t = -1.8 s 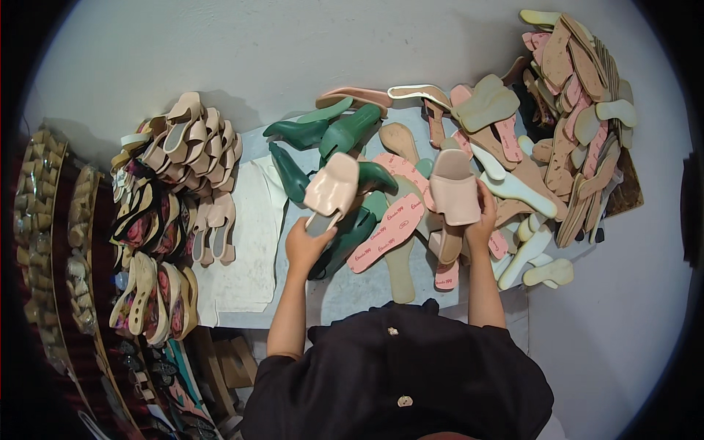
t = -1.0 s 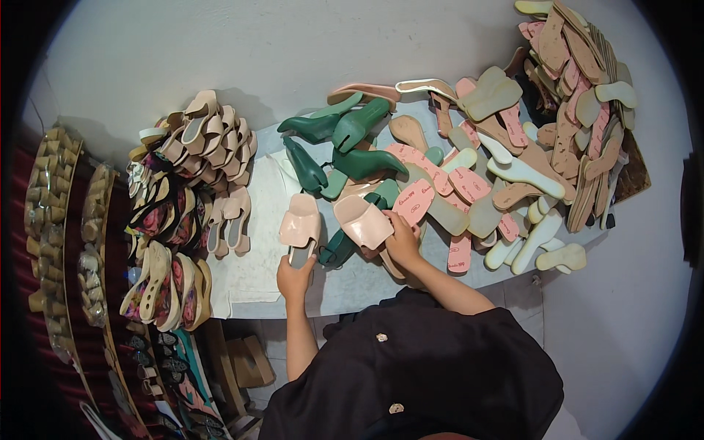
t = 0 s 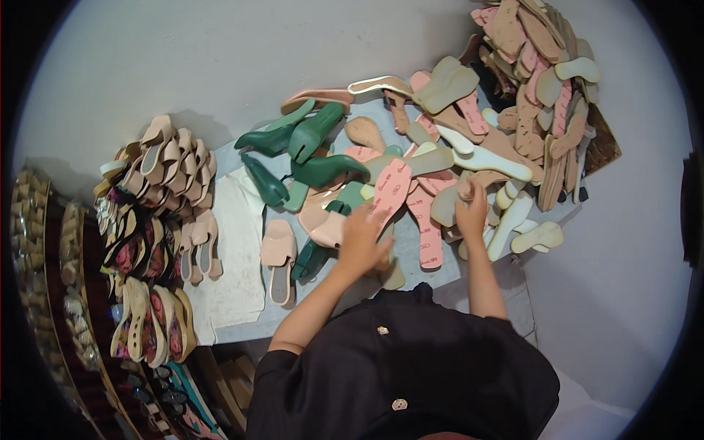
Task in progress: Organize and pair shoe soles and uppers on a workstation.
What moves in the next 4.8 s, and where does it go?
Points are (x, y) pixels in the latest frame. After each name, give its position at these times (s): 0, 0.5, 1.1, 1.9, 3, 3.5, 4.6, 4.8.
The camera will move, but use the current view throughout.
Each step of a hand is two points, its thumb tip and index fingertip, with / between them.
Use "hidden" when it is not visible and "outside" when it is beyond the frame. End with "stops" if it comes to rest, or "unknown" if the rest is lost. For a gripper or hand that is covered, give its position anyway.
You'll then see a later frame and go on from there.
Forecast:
pink mule sandal with grey insole: (279, 260) (279, 260) (279, 260) (279, 260) (279, 260) (261, 253) (236, 251) (201, 255)
pink mule sandal with grey insole: hidden hidden (469, 209) (333, 208) (263, 257) (268, 251) (247, 222) (226, 226)
pink insole with red print: (426, 228) (421, 215) (409, 187) hidden (387, 212) stops
left hand: (391, 239)/(386, 214) (415, 250)/(427, 248) (393, 212)/(415, 203) (317, 271)/(312, 247) (271, 275)/(277, 262) (275, 273)/(281, 258) (235, 276)/(242, 272) (223, 277)/(229, 273)
right hand: (456, 203)/(469, 180) (446, 228)/(468, 205) (453, 210)/(479, 193) (359, 229)/(376, 209) (280, 300)/(283, 284) (279, 298)/(282, 274) (268, 259)/(275, 245) (250, 254)/(255, 239)

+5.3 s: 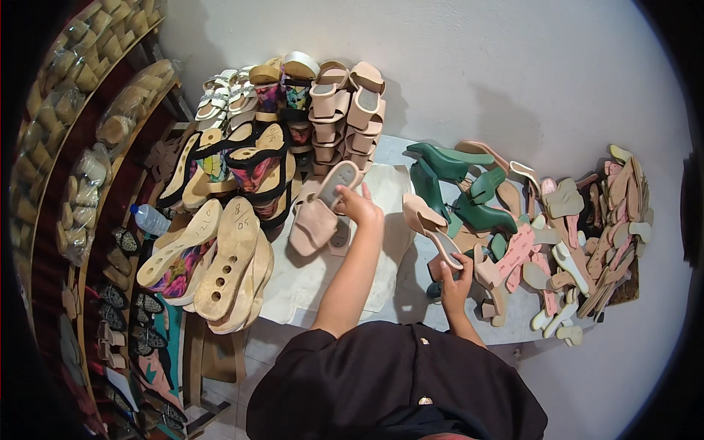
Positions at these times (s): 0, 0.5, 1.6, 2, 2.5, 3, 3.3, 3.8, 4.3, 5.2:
pink mule sandal with grey insole: (322, 211) (310, 206) (312, 200) stops
pink mule sandal with tan insole: (489, 280) (489, 280) (489, 280) (489, 278) (482, 263) (382, 267) (351, 242) (344, 224) (356, 206) (353, 199)
pink mule sandal with grey insole: (431, 229) (399, 234) (347, 207) (347, 213) stops
left hand: (409, 185)/(403, 181) (358, 208)/(350, 198) (384, 226)/(372, 200) (376, 250)/(368, 218) (377, 256)/(368, 217) (349, 265)/(328, 224) (344, 276)/(310, 241) (353, 260)/(312, 233) (377, 271)/(343, 240) (353, 227)/(332, 213)
right hand: (440, 265)/(451, 254) (427, 254)/(438, 241) (478, 249)/(488, 235) (498, 288)/(510, 273) (497, 299)/(509, 283) (425, 247)/(428, 221) (377, 217)/(367, 190) (372, 204)/(386, 185) (365, 203)/(359, 197) (340, 237)/(342, 214)

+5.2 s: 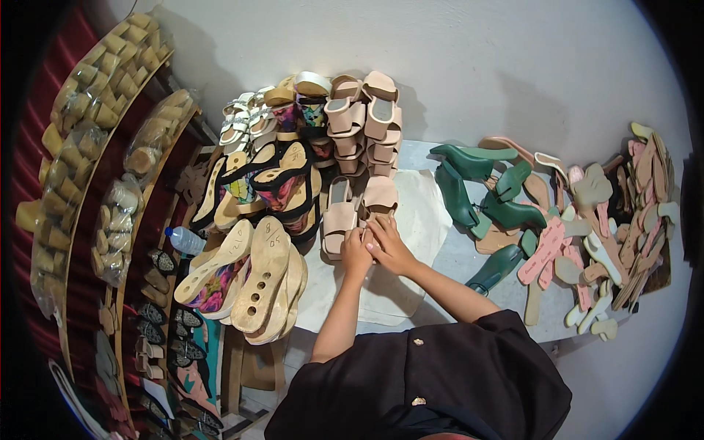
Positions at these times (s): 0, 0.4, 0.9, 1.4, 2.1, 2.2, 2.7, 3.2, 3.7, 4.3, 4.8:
white rubber sole: (602, 257) (602, 257) (602, 257) (602, 257) (602, 257) (602, 257) (602, 257) (605, 240) hidden hidden hidden
tan insole: (595, 273) (595, 273) (595, 273) (595, 273) (595, 273) (595, 273) (595, 273) (604, 262) (587, 261) hidden hidden
pale yellow-green rubber sole: hidden hidden hidden hidden hidden hidden hidden hidden (593, 275) (594, 259) (591, 259)
left hand: (381, 236)/(360, 224) (366, 250)/(338, 238) (359, 246)/(324, 233) (372, 243)/(336, 233) (381, 239)/(342, 248) (426, 240)/(391, 242) (539, 272)/(539, 250) (535, 278)/(538, 259) (532, 283)/(540, 270) (531, 276)/(537, 256) (525, 275)/(528, 261)
right hand: (368, 247)/(369, 224) (401, 254)/(405, 235) (506, 286)/(503, 278) (540, 294)/(541, 287) (550, 291)/(552, 282) (559, 292)/(562, 283) (569, 296)/(588, 280) (607, 257)/(614, 244) (587, 274)/(599, 272) (577, 259)/(586, 244) (590, 290)/(596, 292)

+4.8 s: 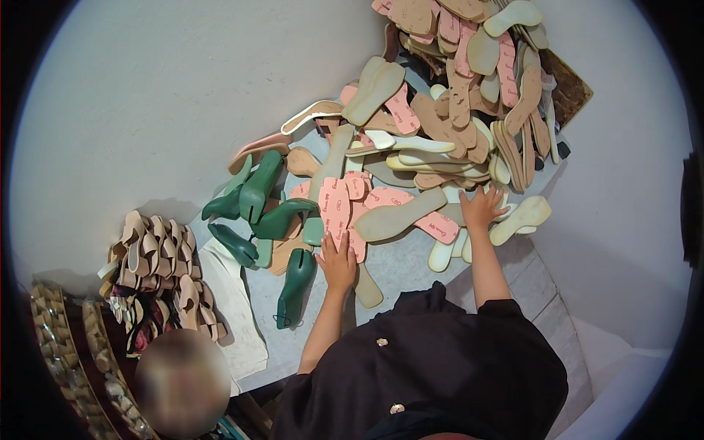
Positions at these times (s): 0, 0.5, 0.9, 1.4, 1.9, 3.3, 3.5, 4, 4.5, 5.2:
wooden wedge sole with four holes: hidden hidden hidden hidden (422, 195) (417, 243) (409, 252) (308, 315) (233, 418) (181, 438)
grey-green rubber sole: (400, 216) (400, 216) (400, 216) (395, 224) (353, 205) hidden hidden hidden hidden hidden
pale yellow-green rubber sole: (435, 166) (435, 166) (445, 171) (454, 171) (315, 192) (315, 192) (315, 192) (315, 192) hidden hidden
left hand: (352, 251)/(346, 234) (350, 248)/(342, 231) (349, 245)/(341, 227) (358, 235)/(348, 215) (374, 218)/(364, 197) (340, 261)/(315, 244) (341, 276)/(313, 262) (279, 339)/(249, 340) (239, 432)/outside outside
right hand: (464, 194)/(479, 187) (453, 185)/(471, 177) (445, 186)/(464, 177) (480, 180)/(494, 171) (438, 188)/(457, 178) (444, 212)/(454, 191) (435, 216)/(445, 193) (334, 261)/(332, 234) (219, 390)/(206, 378) (166, 377)/(156, 367)

